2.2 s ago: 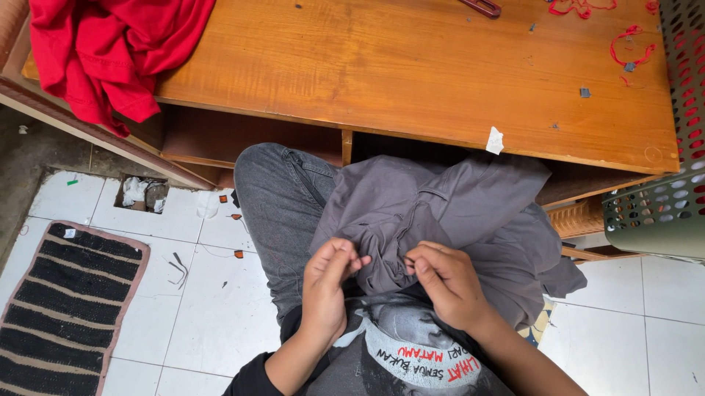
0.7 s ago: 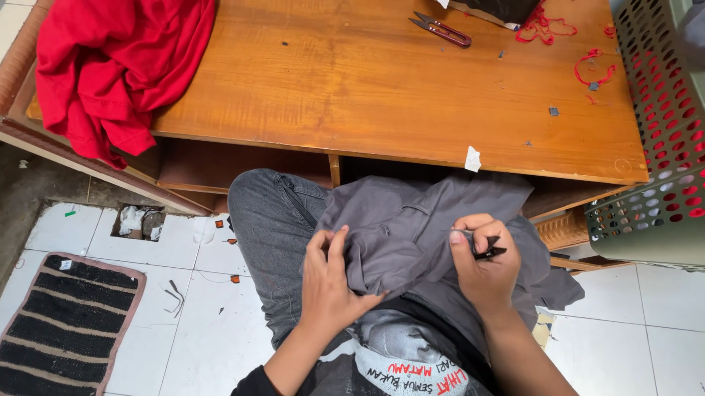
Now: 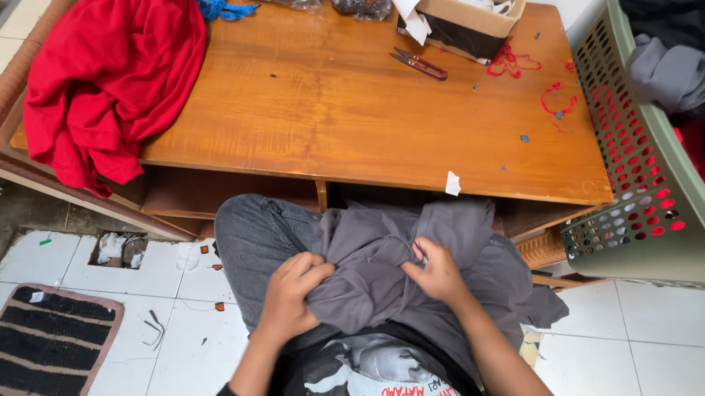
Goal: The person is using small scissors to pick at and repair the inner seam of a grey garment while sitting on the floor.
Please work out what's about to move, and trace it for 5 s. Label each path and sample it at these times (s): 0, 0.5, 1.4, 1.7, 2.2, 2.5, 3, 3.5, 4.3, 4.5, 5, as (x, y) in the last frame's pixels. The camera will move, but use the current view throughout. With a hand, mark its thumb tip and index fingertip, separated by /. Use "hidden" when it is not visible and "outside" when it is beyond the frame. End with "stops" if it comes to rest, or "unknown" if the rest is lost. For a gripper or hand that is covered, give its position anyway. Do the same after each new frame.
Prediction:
grey garment: (413, 253) (384, 250) (378, 252) (374, 245) (379, 246) (380, 244) (382, 243) (384, 245) (384, 243) stops
small black thread snips: (420, 255) (418, 300) (416, 286) (416, 282) (409, 287) (410, 295) (403, 291) (417, 283) (415, 284) (420, 277) (426, 272)
left hand: (336, 292)/(333, 270) (281, 293)/(276, 273) (288, 291)/(285, 279) (323, 294)/(317, 272) (303, 288)/(308, 295) (306, 284)/(307, 292) (322, 303)/(313, 293) (317, 286)/(317, 306) (328, 301)/(330, 296) (330, 320)/(330, 320) (334, 300)/(331, 309)
right hand: (407, 266)/(423, 263) (383, 298)/(416, 303) (375, 310)/(398, 317) (389, 283)/(412, 289) (383, 296)/(408, 295) (383, 310)/(409, 299) (384, 314)/(407, 301) (398, 294)/(419, 285) (392, 299)/(416, 286) (399, 292)/(422, 280) (402, 294)/(427, 277)

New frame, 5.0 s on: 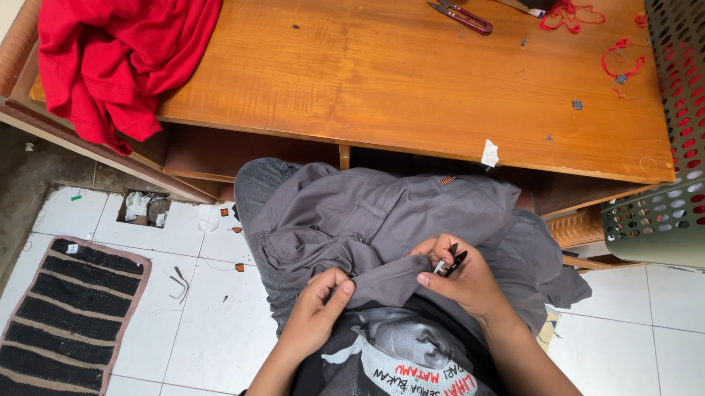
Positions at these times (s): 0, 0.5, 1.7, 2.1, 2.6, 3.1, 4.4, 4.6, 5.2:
small black thread snips: (451, 262) (436, 294) (456, 281) (461, 294) (452, 304) (460, 276) (408, 303) (392, 303) (388, 306)
left hand: (350, 286)/(348, 295) (394, 303)/(396, 297) (391, 307)/(395, 297) (390, 302)/(394, 301) (393, 311)/(389, 302) (406, 331)/(407, 300) (369, 300)/(373, 299) stops
right hand: (423, 284)/(451, 268) (404, 310)/(438, 293) (422, 290)/(454, 294) (435, 303)/(457, 301) (407, 308)/(455, 307) (421, 285)/(451, 281) (417, 311)/(400, 301) (408, 317)/(382, 294) (397, 301)/(388, 308)

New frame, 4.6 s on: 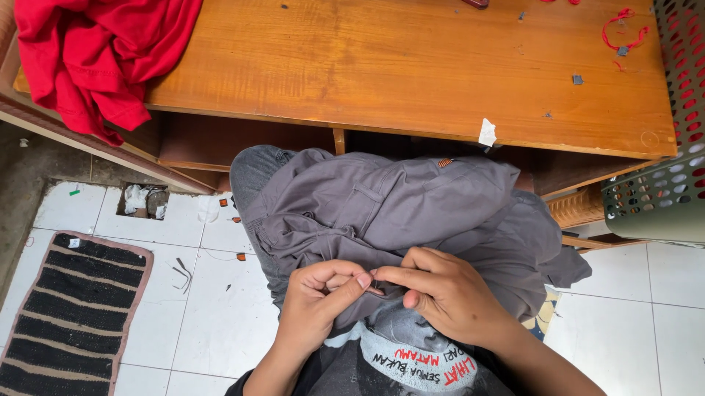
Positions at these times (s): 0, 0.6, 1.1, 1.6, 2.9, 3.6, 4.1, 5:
small black thread snips: (388, 286) (383, 289) (382, 290) (384, 284) (419, 277) (433, 267) (409, 254) hidden
left hand: (364, 283)/(370, 281) (366, 286)/(371, 279) (365, 286)/(370, 279) (364, 282)/(372, 276) (377, 302)/(368, 268) (381, 300)/(379, 276) (373, 292)/(376, 291) (376, 291)/(380, 286)
right hand: (404, 300)/(377, 278) (392, 284)/(384, 291) (388, 285)/(383, 291) (394, 276)/(384, 289) (394, 283)/(393, 280) (398, 273)/(399, 269) (420, 260)/(419, 274) (399, 261)/(415, 282)

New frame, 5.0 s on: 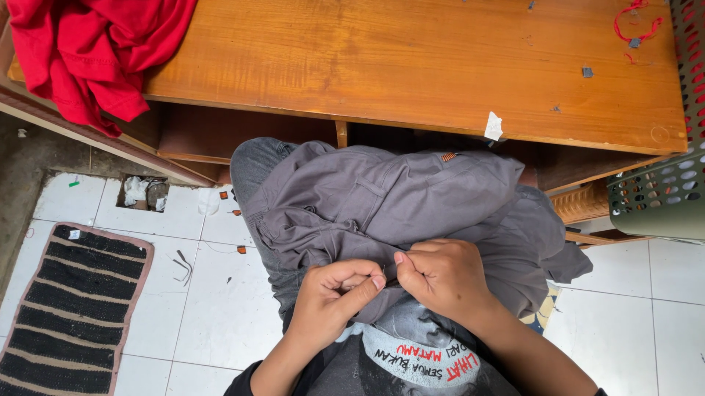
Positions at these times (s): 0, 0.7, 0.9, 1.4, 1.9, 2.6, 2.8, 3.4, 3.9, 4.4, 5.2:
small black thread snips: hidden (414, 280) (417, 290) (419, 291) (425, 288) (433, 276) (435, 275) (420, 276) (438, 262) (459, 244) (448, 220)
left hand: (379, 286)/(382, 281) (374, 281)/(379, 278) (375, 299)/(375, 289) (371, 309)/(382, 289) (383, 299)/(383, 290) (379, 293)/(375, 292) (378, 289)/(374, 287) (374, 276)/(372, 271) (312, 246)/(315, 252) (313, 267)/(309, 263) (349, 281)/(352, 276)
right hand: (402, 256)/(418, 278) (397, 314)/(389, 288) (392, 308)/(398, 298) (400, 302)/(400, 290) (398, 297)/(404, 285) (401, 276)/(403, 275) (403, 275)/(404, 273) (389, 286)/(389, 277) (408, 271)/(412, 277) (433, 253)/(434, 258) (422, 235)/(435, 208)

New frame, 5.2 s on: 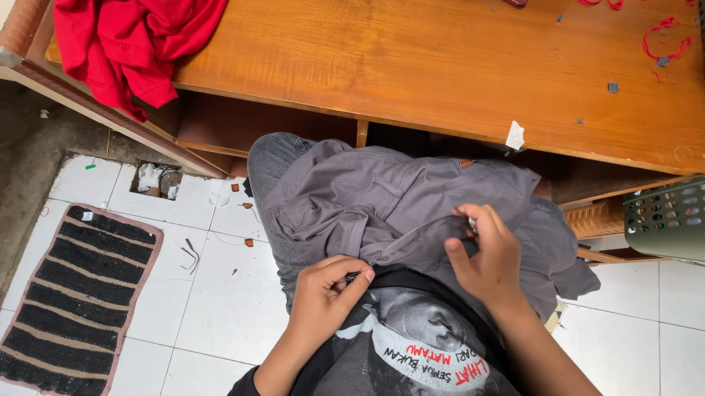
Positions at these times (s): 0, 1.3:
small black thread snips: (471, 224) (385, 270)
left hand: (368, 278)/(371, 273) (375, 292)/(378, 283)
right hand: (445, 237)/(458, 212) (392, 270)/(384, 258)

